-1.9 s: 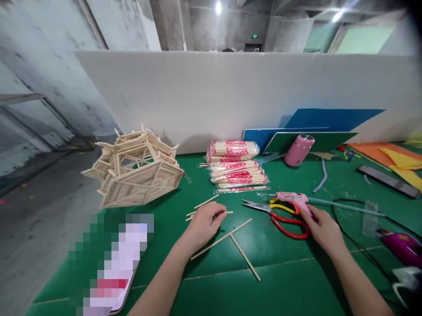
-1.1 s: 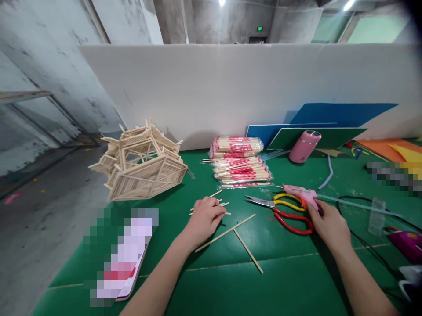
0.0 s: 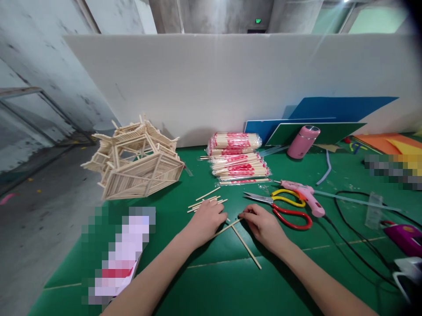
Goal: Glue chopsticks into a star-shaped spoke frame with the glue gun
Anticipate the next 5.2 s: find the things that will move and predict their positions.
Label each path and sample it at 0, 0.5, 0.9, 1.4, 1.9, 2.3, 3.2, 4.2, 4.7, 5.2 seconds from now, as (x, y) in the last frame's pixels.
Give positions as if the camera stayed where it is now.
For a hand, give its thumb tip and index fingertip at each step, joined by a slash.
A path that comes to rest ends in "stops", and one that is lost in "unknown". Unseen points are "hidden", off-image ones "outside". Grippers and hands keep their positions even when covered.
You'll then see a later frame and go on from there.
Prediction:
T-shaped glued chopstick frame: (232, 225) (233, 225) (235, 232) (232, 239) (233, 239) (233, 238) (232, 239) (233, 239) (235, 231) (234, 234)
short chopstick piece: (215, 217) (214, 228) (217, 237) (214, 234) (215, 229) (215, 229) (215, 231) (220, 230) stops
left hand: (225, 219)/(226, 220) (222, 230)/(222, 235) (224, 238)/(225, 245) (217, 237)/(220, 238) (222, 236)/(225, 233) (221, 237)/(226, 232) (223, 238)/(228, 232) (228, 259)/(225, 263) (221, 243)/(221, 248) (198, 255)/(199, 255)
right hand: (249, 219)/(238, 217) (245, 218)/(239, 220) (248, 222)/(241, 225) (246, 217)/(236, 215) (245, 221)/(235, 220) (245, 221)/(235, 220) (244, 221)/(234, 220) (245, 245)/(244, 245) (242, 238)/(243, 242) (253, 221)/(245, 216)

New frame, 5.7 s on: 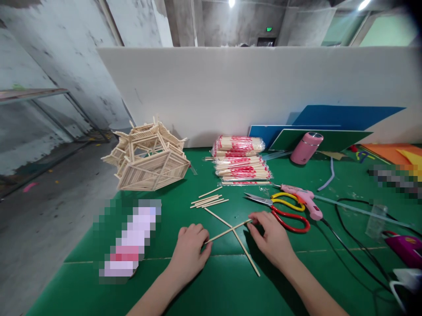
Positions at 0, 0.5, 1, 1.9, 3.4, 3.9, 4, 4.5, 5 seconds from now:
left hand: (208, 239)/(207, 246) (220, 236)/(219, 243) (222, 236)/(220, 243) (222, 235)/(222, 241) (214, 231)/(216, 237) (200, 250)/(197, 234) (204, 258)/(199, 238) stops
right hand: (251, 225)/(248, 220) (239, 233)/(240, 237) (238, 233)/(239, 238) (239, 233)/(239, 238) (287, 212)/(285, 206) (264, 228)/(259, 218) (261, 234)/(256, 221) (313, 190)/(315, 184) (354, 203)/(361, 197)

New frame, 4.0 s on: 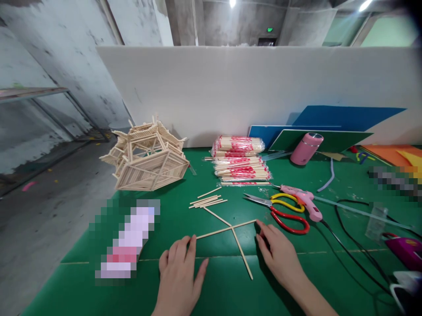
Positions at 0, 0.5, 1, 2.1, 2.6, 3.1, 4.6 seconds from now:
T-shaped glued chopstick frame: (232, 227) (232, 227) (232, 227) (232, 227) (232, 227) (232, 227) (236, 240)
clear plastic ruler: (377, 222) (377, 222) hidden (368, 217) (340, 207) (304, 194) (219, 201)
left hand: (202, 259)/(197, 239) (203, 258)/(197, 239) (202, 257)/(197, 237) (200, 263)/(200, 243) (198, 263)/(198, 244) (197, 254)/(200, 237) (201, 247)/(207, 245)
right hand: (260, 235)/(255, 222) (313, 191)/(314, 185) (354, 204)/(361, 199) (352, 219)/(353, 219) unknown

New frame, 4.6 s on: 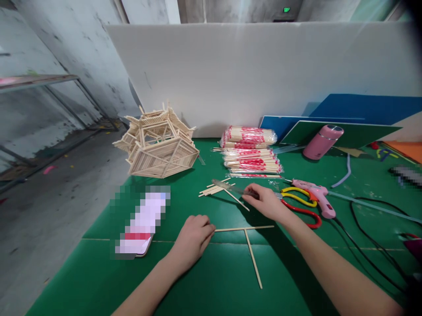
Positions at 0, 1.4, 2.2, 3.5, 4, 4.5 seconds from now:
clear plastic ruler: (232, 190) (225, 220) (221, 220) (230, 207) (222, 223) (211, 223)
left hand: (211, 232)/(216, 232) (202, 234)/(202, 227) (204, 228)/(206, 217) (213, 224)/(211, 212) (203, 234)/(204, 221) (193, 231)/(195, 218)
right hand: (246, 197)/(246, 199) (241, 211)/(235, 214) (270, 191)/(261, 191) (246, 207)/(238, 211) (260, 210)/(257, 200) (268, 229)/(262, 217)

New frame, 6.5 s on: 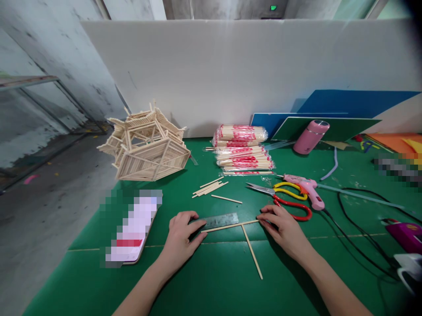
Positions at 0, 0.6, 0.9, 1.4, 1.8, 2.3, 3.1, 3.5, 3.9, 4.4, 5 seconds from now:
clear plastic ruler: (212, 222) (210, 223) (211, 222) (212, 221) (204, 217) (211, 229) (211, 231) (212, 230) (211, 229) (209, 229) (220, 235)
left hand: (203, 232)/(207, 222) (188, 239)/(190, 218) (202, 237)/(205, 221) (195, 231)/(204, 222) (188, 229)/(193, 223) (194, 239)/(201, 232) (202, 241)/(208, 228) (204, 236)/(209, 227) (204, 236)/(208, 224) (192, 241)/(195, 229) (202, 249)/(202, 230)
right hand: (264, 221)/(257, 219) (264, 221)/(257, 219) (264, 221)/(257, 219) (265, 220)/(258, 218) (265, 219)/(258, 218) (265, 220)/(258, 217) (265, 220)/(258, 218) (265, 220)/(257, 218) (265, 220)/(257, 218) (264, 222)/(257, 219) (252, 221)/(246, 214)

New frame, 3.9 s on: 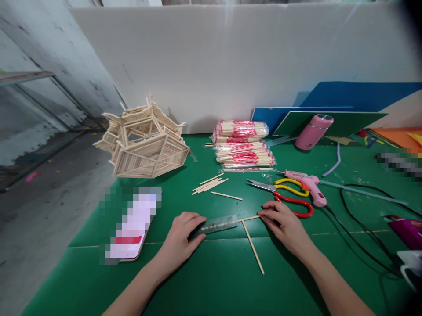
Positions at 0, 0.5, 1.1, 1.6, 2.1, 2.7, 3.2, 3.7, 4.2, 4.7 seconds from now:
clear plastic ruler: (211, 226) (209, 226) (219, 233) (227, 228) (233, 241) (226, 227) (229, 223) (226, 226) stops
left hand: (203, 233)/(208, 221) (192, 238)/(195, 227) (201, 247)/(201, 228) (195, 241)/(198, 225) (188, 257)/(196, 236) (202, 237)/(207, 237) (202, 232)/(205, 236) (201, 233)/(205, 236) (198, 237)/(196, 220) (201, 237)/(202, 226)
right hand: (265, 217)/(258, 215) (264, 219)/(258, 216) (252, 219)/(246, 212) (262, 214)/(258, 203) (272, 224)/(263, 213) (271, 218)/(260, 204) (275, 212)/(263, 195) (263, 212)/(256, 205) (257, 212)/(253, 207) (255, 215)/(251, 210)

